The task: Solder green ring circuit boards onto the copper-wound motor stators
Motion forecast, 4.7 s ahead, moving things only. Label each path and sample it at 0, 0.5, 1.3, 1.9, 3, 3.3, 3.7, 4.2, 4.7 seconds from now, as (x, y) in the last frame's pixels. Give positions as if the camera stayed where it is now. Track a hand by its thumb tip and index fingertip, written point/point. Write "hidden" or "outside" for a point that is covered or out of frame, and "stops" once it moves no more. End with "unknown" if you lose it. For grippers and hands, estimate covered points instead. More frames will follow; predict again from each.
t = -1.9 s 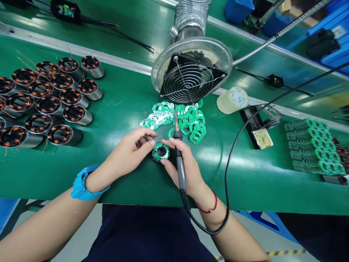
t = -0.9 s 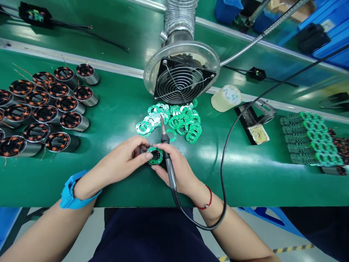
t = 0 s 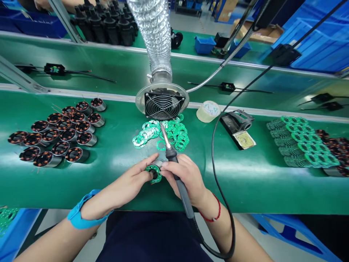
soldering iron: (177, 175) (191, 178) (182, 165) (177, 161) (183, 159) (180, 159) (179, 151) (177, 168) (213, 149)
motor stator with green ring board: (153, 173) (175, 186) (170, 151) (153, 138) (153, 144) (154, 146) (153, 150) (149, 153) (116, 108)
left hand: (154, 173)/(161, 153) (153, 172)/(160, 152) (164, 161)/(169, 154) (150, 158)/(159, 138) (161, 163)/(165, 158) (155, 164)/(156, 146) (161, 171)/(164, 153) (159, 181)/(161, 181) (126, 129)/(127, 121)
right hand: (163, 171)/(157, 166) (179, 172)/(177, 167) (160, 174)/(168, 151) (169, 155)/(161, 152) (168, 159)/(168, 147) (170, 155)/(167, 146) (164, 161)/(166, 143) (162, 169)/(154, 162) (203, 142)/(197, 135)

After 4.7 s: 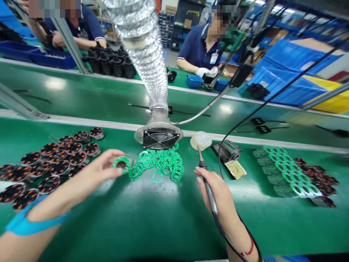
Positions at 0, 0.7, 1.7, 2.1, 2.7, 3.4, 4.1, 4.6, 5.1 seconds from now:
soldering iron: (208, 186) (207, 170) (172, 195) (164, 189) (177, 213) (185, 197) (184, 197) (186, 199) (180, 204)
motor stator with green ring board: (121, 166) (127, 113) (108, 123) stops
copper-wound motor stator: (97, 133) (97, 133) (121, 189) (131, 200) (139, 196) (141, 186) stops
left hand: (125, 166)/(125, 156) (132, 109)/(129, 107) (123, 194)/(122, 188) (123, 208)/(131, 189) (140, 202)/(146, 190) (145, 190)/(147, 179) stops
right hand: (198, 177)/(192, 169) (200, 162)/(199, 157) (165, 191)/(159, 184) (156, 188)/(152, 180) (166, 204)/(160, 192) (173, 192)/(172, 187) (172, 192)/(172, 188) (174, 194)/(173, 188) (170, 197)/(165, 186)

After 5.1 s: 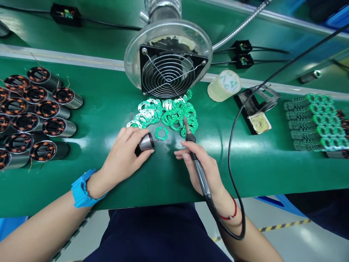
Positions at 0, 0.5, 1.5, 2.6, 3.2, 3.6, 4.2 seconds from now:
soldering iron: (197, 162) (193, 166) (191, 169) (199, 165) (187, 148) (169, 159) (165, 156)
copper-wound motor stator: (146, 143) (145, 145) (145, 141) (146, 141) (151, 152) (150, 152) (149, 156)
green ring circuit board: (161, 133) (161, 133) (161, 133) (161, 133) (162, 142) (154, 148) (152, 155)
left hand: (150, 145)/(151, 133) (148, 147)/(151, 135) (146, 145)/(153, 136) (145, 145)/(153, 136) (152, 158)/(154, 142) (141, 146)/(145, 146) (142, 145)/(142, 149)
right hand: (183, 154)/(177, 143) (181, 158)/(177, 155) (179, 161)/(176, 157) (184, 158)/(181, 142) (168, 145)/(174, 132) (154, 157)/(149, 139) (147, 163)/(146, 145)

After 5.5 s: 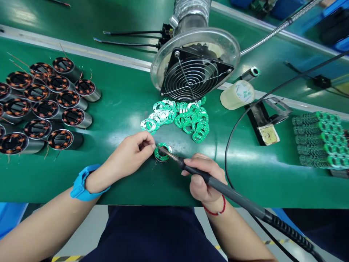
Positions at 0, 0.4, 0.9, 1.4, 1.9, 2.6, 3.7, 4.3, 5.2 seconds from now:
soldering iron: (204, 177) (204, 176) (175, 158) (178, 159) (187, 168) (208, 179) (183, 174) (207, 183) (184, 162)
left hand: (153, 145)/(153, 149) (152, 144)/(152, 149) (156, 147)/(152, 150) (160, 149)/(159, 152) (155, 147)/(155, 152) (153, 147)/(154, 151) (161, 150)/(158, 154) (157, 149)/(154, 154) (166, 155)/(170, 148)
right hand: (194, 176)/(182, 164) (190, 174)/(182, 158) (164, 159)/(157, 140) (158, 161)/(160, 141) (174, 161)/(170, 150) (192, 173)/(186, 160) (169, 163)/(161, 153) (197, 181)/(183, 170) (162, 163)/(171, 147)

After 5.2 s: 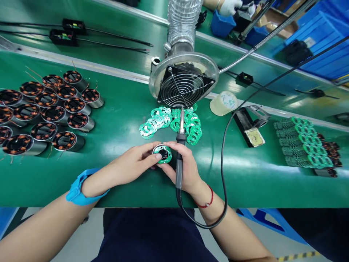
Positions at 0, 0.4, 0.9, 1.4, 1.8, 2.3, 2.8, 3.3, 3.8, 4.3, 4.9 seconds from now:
soldering iron: (180, 159) (182, 159) (190, 159) (191, 164) (192, 157) (199, 163) (183, 167) (190, 159) (181, 164) (188, 169) (188, 159)
copper-wound motor stator: (162, 154) (163, 155) (162, 153) (165, 158) (165, 154) (165, 162) (159, 158) (160, 157) (164, 160) (163, 168) (161, 168)
green ring circuit board: (162, 154) (163, 154) (162, 154) (165, 159) (165, 161) (165, 164) (161, 164) (163, 163) (164, 160) (164, 170) (163, 173)
left hand: (163, 154)/(167, 149) (165, 154)/(174, 143) (163, 153)/(166, 137) (162, 156)/(166, 141) (150, 155)/(175, 143) (164, 159)/(167, 144) (157, 160)/(164, 146) (159, 158)/(165, 141) (165, 160)/(170, 153) (164, 170)/(169, 156) (163, 172)/(169, 157)
right hand: (160, 162)/(167, 145) (162, 165)/(172, 142) (169, 162)/(179, 141) (177, 157)/(173, 152) (174, 154)/(177, 142) (175, 162)/(183, 143) (174, 160)/(163, 159) (172, 156)/(178, 142) (159, 168)/(169, 146) (174, 161)/(166, 161) (167, 164)/(169, 145)

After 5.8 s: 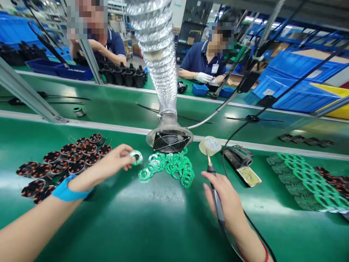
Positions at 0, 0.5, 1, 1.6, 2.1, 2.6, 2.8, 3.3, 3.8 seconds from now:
soldering iron: (215, 191) (226, 174) (231, 182) (193, 188) (178, 192) (176, 186) (179, 196) (200, 212) (205, 218)
copper-wound motor stator: (135, 158) (148, 120) (121, 133) stops
copper-wound motor stator: (105, 151) (105, 151) (104, 151) (132, 189) (139, 192) (152, 197) (154, 201) (153, 198) (154, 197)
green ring circuit board: (136, 157) (149, 118) (120, 131) stops
green ring circuit board: hidden hidden hidden (186, 181) (170, 191) (171, 194) (172, 196) (168, 192) (168, 192)
left hand: (137, 157)/(133, 153) (152, 117)/(149, 116) (108, 154)/(107, 151) (127, 201)/(127, 196) (140, 198)/(140, 186) (154, 203)/(158, 192) (155, 206)/(163, 194) (157, 204)/(159, 191) (159, 202)/(159, 188)
right hand: (205, 184)/(199, 172) (218, 167)/(216, 161) (219, 172)/(218, 161) (185, 189)/(184, 178) (172, 197)/(168, 184) (169, 191)/(169, 177) (175, 200)/(166, 187) (186, 200)/(181, 185) (191, 209)/(192, 208)

